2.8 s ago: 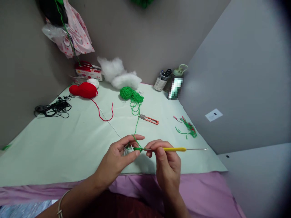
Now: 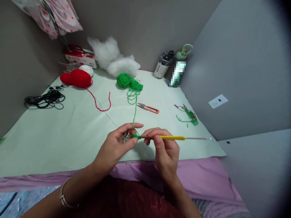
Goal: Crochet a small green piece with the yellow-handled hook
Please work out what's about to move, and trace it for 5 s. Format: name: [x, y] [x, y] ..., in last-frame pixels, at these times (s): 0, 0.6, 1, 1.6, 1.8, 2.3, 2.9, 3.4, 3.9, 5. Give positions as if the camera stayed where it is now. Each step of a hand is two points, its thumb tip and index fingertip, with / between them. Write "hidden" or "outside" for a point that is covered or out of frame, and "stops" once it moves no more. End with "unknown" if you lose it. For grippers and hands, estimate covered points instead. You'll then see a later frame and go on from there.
yellow-handled crochet hook: [171, 137] [170, 141] [161, 155] [168, 132] [170, 143] [168, 139] [166, 138] [172, 135] [175, 145] [174, 141]
right hand: [155, 135]/[146, 137] [155, 135]/[148, 137] [147, 141]/[141, 136] [157, 130]/[150, 134] [151, 138]/[144, 138] [154, 135]/[147, 137] [152, 133]/[146, 134] [156, 134]/[148, 135] [154, 138]/[147, 137] [157, 137]/[149, 139]

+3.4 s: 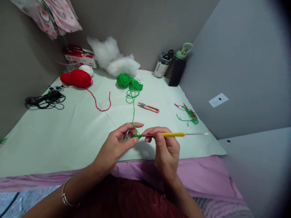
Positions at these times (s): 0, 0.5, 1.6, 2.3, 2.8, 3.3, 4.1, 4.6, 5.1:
yellow-handled crochet hook: [172, 134] [175, 144] [175, 140] [168, 140] [162, 150] [164, 130] [163, 130] [170, 142] [149, 170]
left hand: [141, 136]/[142, 126] [140, 134]/[143, 124] [139, 138]/[141, 122] [139, 133]/[141, 122] [137, 134]/[142, 124] [142, 142]/[143, 125] [137, 137]/[139, 124] [135, 139]/[140, 126] [139, 139]/[137, 121]
right hand: [156, 133]/[148, 134] [155, 138]/[148, 136] [158, 136]/[149, 138] [151, 135]/[144, 136] [145, 140]/[139, 135] [152, 129]/[147, 133] [154, 128]/[146, 132] [153, 138]/[144, 137] [142, 146]/[135, 142]

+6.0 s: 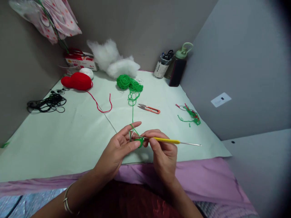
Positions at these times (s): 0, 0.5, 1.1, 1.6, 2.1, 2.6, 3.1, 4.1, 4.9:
yellow-handled crochet hook: [166, 140] [173, 138] [166, 144] [170, 139] [169, 136] [172, 140] [170, 149] [170, 140] [157, 138]
small green crochet piece with its yarn: [140, 142] [135, 140] [138, 141] [137, 140] [136, 143] [136, 141] [134, 139] [130, 139] [131, 138]
left hand: [144, 140]/[142, 123] [139, 139]/[139, 123] [141, 138]/[140, 123] [139, 135]/[141, 126] [137, 138]/[140, 128] [139, 141]/[141, 128] [136, 140]/[139, 127] [135, 137]/[136, 123] [136, 136]/[136, 125]
right hand: [149, 138]/[145, 136] [156, 137]/[148, 138] [149, 139]/[143, 139] [153, 137]/[146, 137] [154, 136]/[146, 137] [157, 139]/[148, 140] [152, 144]/[144, 142] [152, 138]/[145, 140] [142, 135]/[136, 136]

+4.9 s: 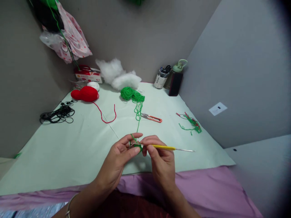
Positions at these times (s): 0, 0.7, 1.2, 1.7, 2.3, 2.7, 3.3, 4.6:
yellow-handled crochet hook: [163, 147] [176, 142] [186, 138] [184, 147] [180, 147] [182, 145] [183, 162] [175, 150]
small green crochet piece with its yarn: [138, 147] [155, 148] [169, 150] [159, 153] [153, 156] [150, 154] [146, 148] [147, 148]
right hand: [148, 144]/[143, 145] [243, 158]/[224, 152] [174, 138]/[167, 141] [170, 144]/[164, 145] [169, 145]/[162, 148] [172, 144]/[164, 149] [162, 153]/[155, 150] [161, 146]/[154, 146]

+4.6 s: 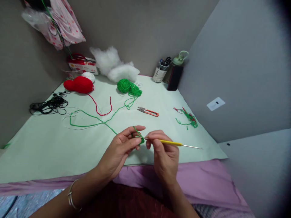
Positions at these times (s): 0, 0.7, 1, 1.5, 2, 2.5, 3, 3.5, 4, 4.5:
yellow-handled crochet hook: [169, 142] [165, 158] [174, 151] [164, 159] [169, 137] [155, 173] [169, 154] [175, 151] [158, 162] [168, 139]
left hand: [143, 137]/[144, 127] [142, 142]/[142, 130] [142, 138]/[143, 126] [144, 137]/[146, 129] [143, 139]/[145, 130] [141, 139]/[136, 122] [141, 139]/[140, 125] [140, 137]/[142, 127] [143, 138]/[145, 129] [142, 140]/[146, 131]
right hand: [155, 138]/[148, 138] [148, 149]/[140, 144] [155, 142]/[148, 140] [150, 145]/[143, 140] [159, 134]/[152, 137] [144, 151]/[138, 145] [152, 146]/[145, 145] [157, 143]/[150, 141] [147, 146]/[140, 141] [157, 136]/[149, 138]

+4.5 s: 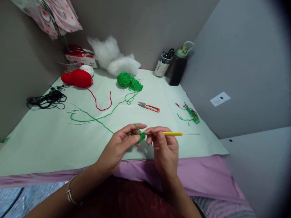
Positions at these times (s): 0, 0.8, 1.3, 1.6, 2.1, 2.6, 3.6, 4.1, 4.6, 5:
yellow-handled crochet hook: [170, 134] [165, 158] [166, 158] [166, 152] [169, 153] [177, 147] [178, 146] [169, 138] [173, 135] [150, 169]
small green crochet piece with its yarn: [141, 137] [136, 134] [140, 135] [140, 138] [137, 138] [137, 135] [135, 137] [138, 137] stops
left hand: [143, 135]/[146, 126] [140, 134]/[138, 117] [139, 139]/[142, 125] [141, 139]/[142, 124] [142, 139]/[140, 125] [140, 133]/[143, 122] [141, 139]/[142, 122] [144, 137]/[140, 118] [142, 138]/[140, 119] [142, 141]/[139, 119]
right hand: [158, 131]/[150, 133] [147, 144]/[140, 139] [149, 146]/[141, 144] [148, 142]/[142, 140] [151, 143]/[145, 140] [159, 139]/[152, 137] [160, 141]/[154, 141] [156, 134]/[148, 135] [160, 134]/[152, 137] [142, 146]/[135, 142]

